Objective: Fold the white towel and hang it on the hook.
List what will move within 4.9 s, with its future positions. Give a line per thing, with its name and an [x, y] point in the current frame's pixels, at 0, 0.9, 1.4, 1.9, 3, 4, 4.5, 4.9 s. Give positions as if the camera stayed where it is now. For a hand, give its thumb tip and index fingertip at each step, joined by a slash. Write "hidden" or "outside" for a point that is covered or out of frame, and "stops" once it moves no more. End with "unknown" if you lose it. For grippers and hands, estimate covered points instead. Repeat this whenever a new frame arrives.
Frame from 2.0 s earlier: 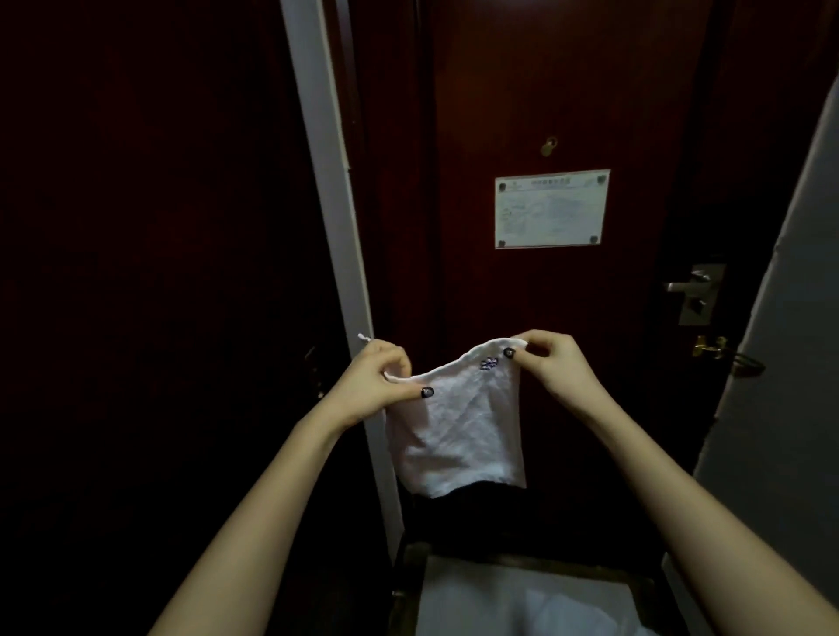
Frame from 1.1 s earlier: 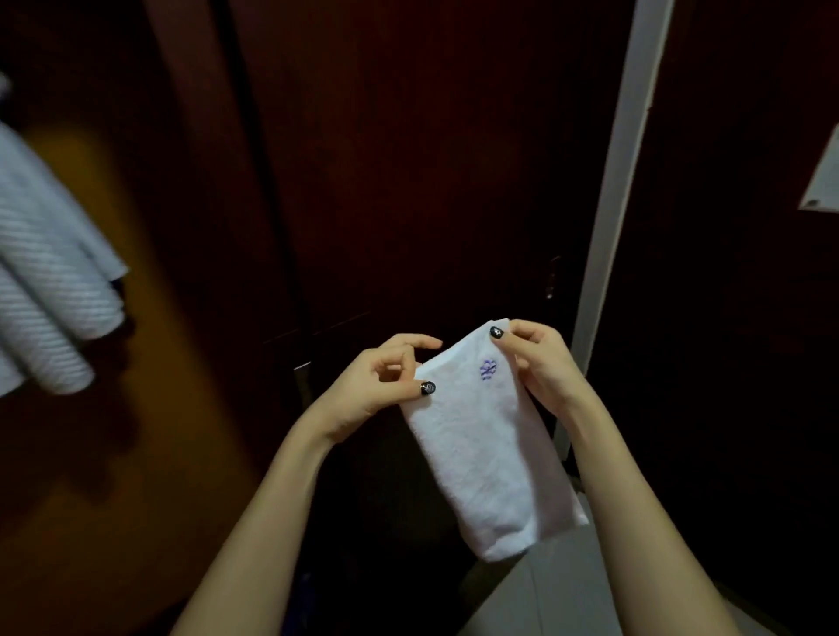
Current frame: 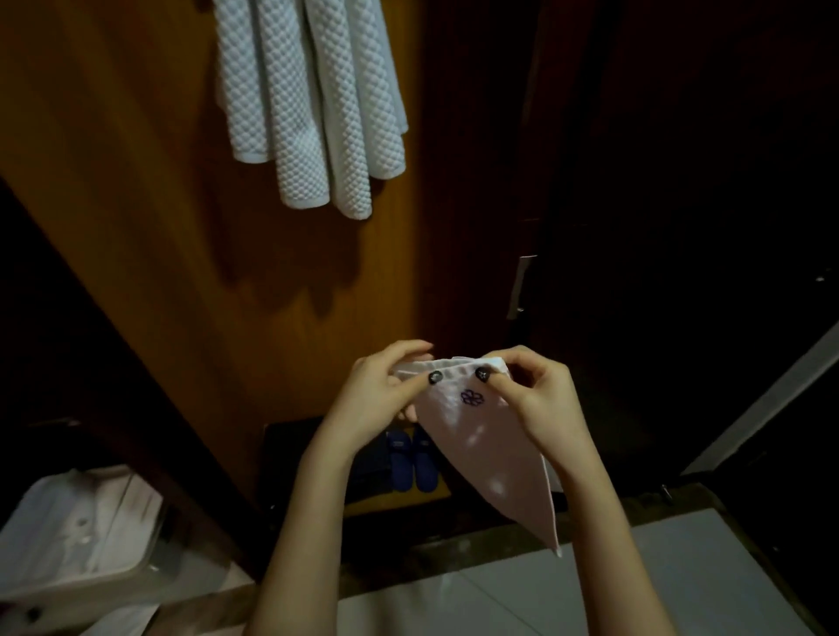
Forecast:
small white towel with purple flower: [488, 439] [425, 439] [415, 410] [420, 393] [429, 316] [445, 302] [413, 312] [410, 309]
left hand: [430, 373]/[434, 346] [425, 369]/[400, 371] [396, 356]/[376, 353] [400, 342]/[411, 322] [368, 255]/[367, 228] [405, 215]/[404, 189] [354, 242]/[344, 212] [341, 268]/[329, 235]
right hand: [482, 371]/[474, 366] [448, 359]/[436, 354] [419, 348]/[417, 351] [425, 310]/[421, 312] [504, 374]/[503, 391] [492, 389]/[502, 399] [497, 366]/[506, 390] [517, 344]/[502, 333]

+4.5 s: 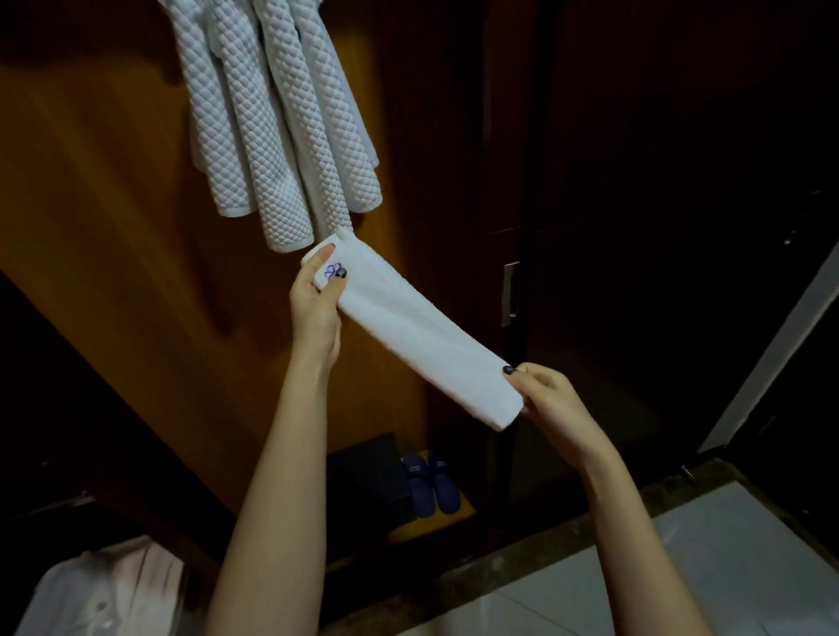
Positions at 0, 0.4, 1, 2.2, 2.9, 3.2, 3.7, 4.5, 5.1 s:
small white towel with purple flower: [413, 333] [409, 330] [344, 210] outside outside outside outside outside hidden
left hand: [346, 275]/[333, 248] [337, 301]/[321, 272] [242, 221]/[246, 188] outside outside outside outside [435, 99]/[434, 52] outside
right hand: [502, 371]/[515, 394] [518, 348]/[502, 339] [451, 211]/[439, 184] outside outside outside outside [501, 103]/[494, 60] outside

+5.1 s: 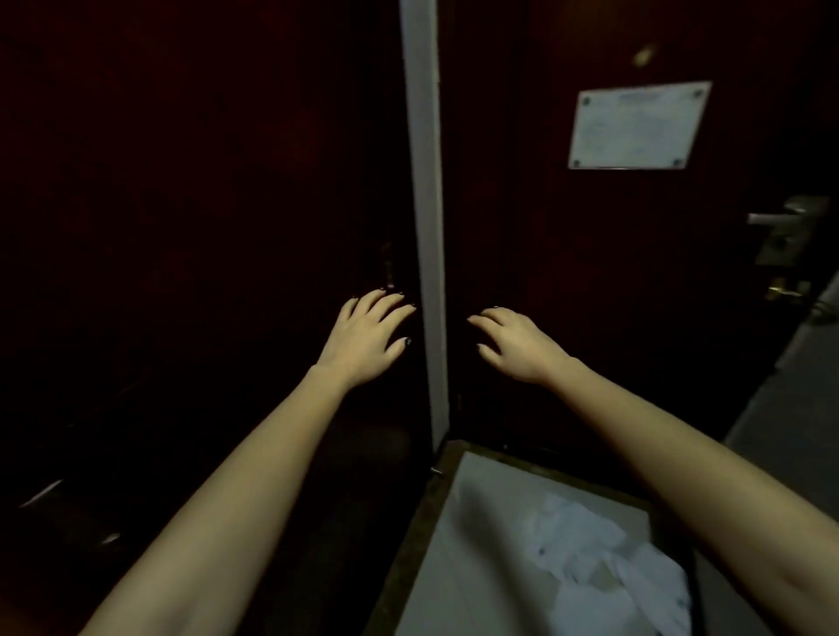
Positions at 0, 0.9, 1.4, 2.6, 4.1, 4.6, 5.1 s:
small white towel with purple flower: [566, 538] [566, 538] [566, 538] [561, 537] [521, 358] [380, 484] outside
left hand: [405, 338]/[410, 302] [582, 461]/[589, 445] [555, 529]/[555, 515] [531, 547]/[527, 546] [467, 323]/[468, 319] [344, 403]/[360, 399] outside
right hand: [478, 345]/[472, 313] [626, 503]/[635, 484] [579, 563]/[586, 545] [569, 574]/[572, 570] [582, 328]/[569, 321] [403, 420]/[406, 427] outside

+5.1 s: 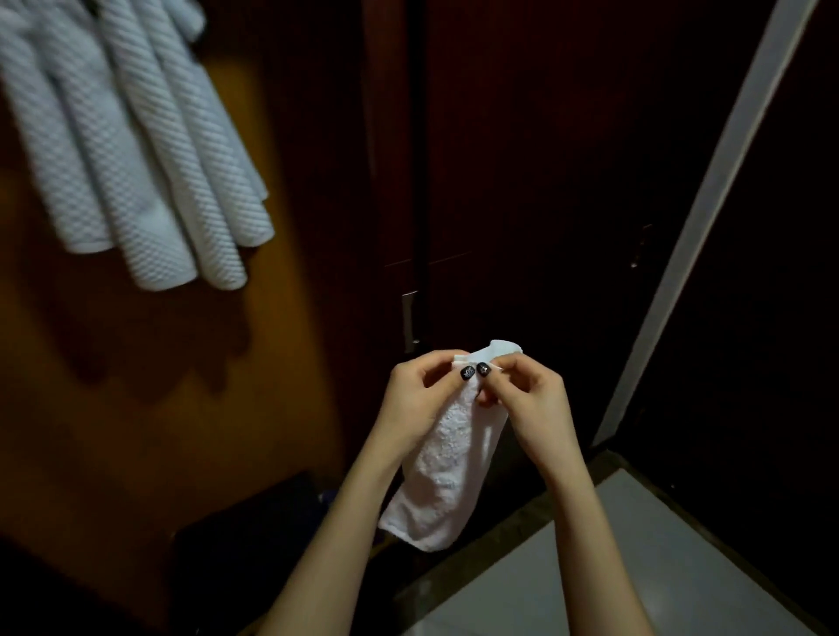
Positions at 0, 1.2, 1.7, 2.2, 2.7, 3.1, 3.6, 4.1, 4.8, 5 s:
small white towel with purple flower: [448, 456] [323, 526] [289, 537] [301, 518] [312, 507] [287, 411] [286, 315] [293, 306] [314, 321] [325, 314]
left hand: [469, 365]/[479, 352] [249, 456]/[256, 474] [267, 438]/[282, 450] [281, 442]/[298, 433] [272, 421]/[252, 421] [265, 384]/[251, 391] [281, 353]/[261, 373] [282, 355]/[256, 382] [305, 354]/[297, 382] [312, 352]/[310, 356]
right hand: [484, 370]/[479, 382] [370, 406]/[375, 408] [314, 447]/[299, 431] [308, 458]/[319, 462] [296, 419]/[299, 401] [290, 310]/[303, 327] [282, 194]/[292, 205] [292, 188]/[301, 199] [296, 186]/[297, 196] [309, 187]/[309, 197]

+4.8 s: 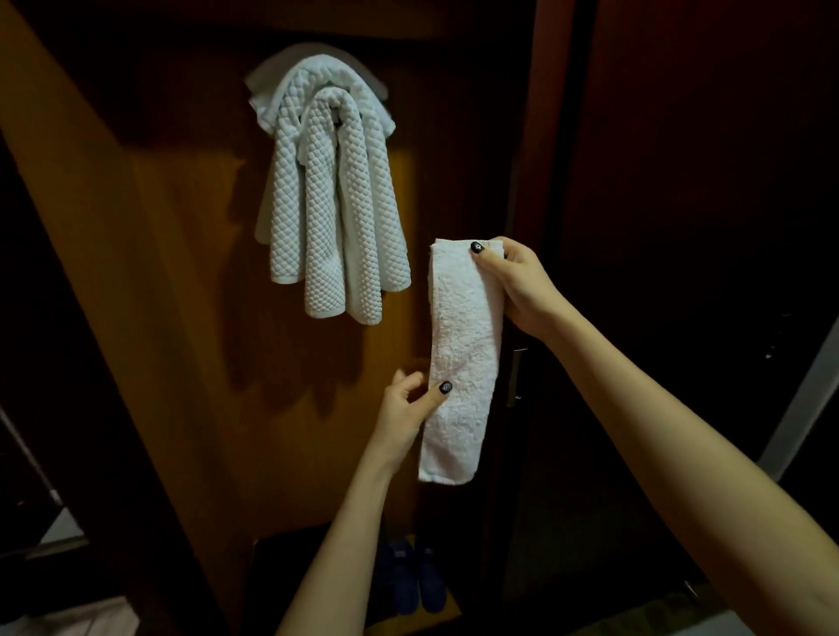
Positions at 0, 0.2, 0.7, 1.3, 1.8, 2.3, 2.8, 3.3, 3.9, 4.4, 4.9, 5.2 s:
small white towel with purple flower: [463, 357] [471, 352] [484, 354] [485, 364] [444, 328] [357, 170] [326, 40] [319, 32] [321, 47] [322, 41] [321, 42] [333, 34]
left hand: [448, 383]/[442, 405] [453, 383]/[452, 386] [462, 392]/[446, 392] [447, 426]/[450, 404] [369, 368]/[373, 360] [252, 198]/[254, 181] [220, 40]/[219, 29] [237, 32]/[240, 29] [260, 80]/[269, 89] [285, 47]/[298, 41] [283, 46]/[298, 47] [308, 50]/[315, 35]
right hand: [469, 249]/[468, 256] [478, 250]/[477, 258] [516, 242]/[514, 250] [541, 271]/[545, 279] [535, 273]/[528, 243] [470, 152]/[456, 136] [425, 57]/[414, 25] [390, 33]/[382, 30] [385, 95]/[374, 108] [349, 45]/[336, 62] [356, 50]/[342, 52] [381, 79]/[379, 53]

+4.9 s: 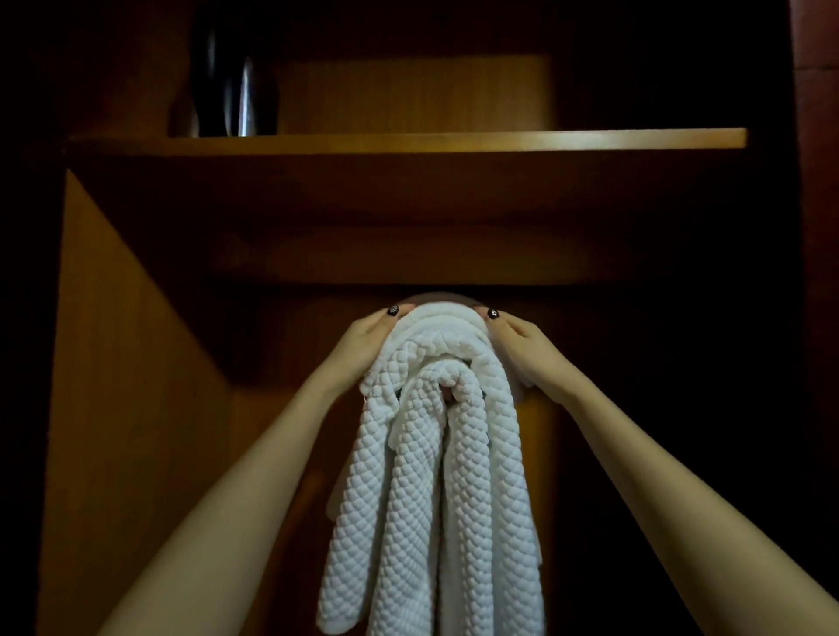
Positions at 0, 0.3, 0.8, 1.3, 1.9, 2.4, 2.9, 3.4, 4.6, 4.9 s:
small white towel with purple flower: [440, 309] [454, 316] [451, 333] hidden hidden hidden hidden hidden hidden hidden
left hand: [398, 310]/[416, 307] [420, 326]/[433, 307] outside unknown
right hand: [486, 312]/[467, 310] [520, 359]/[518, 321] outside unknown

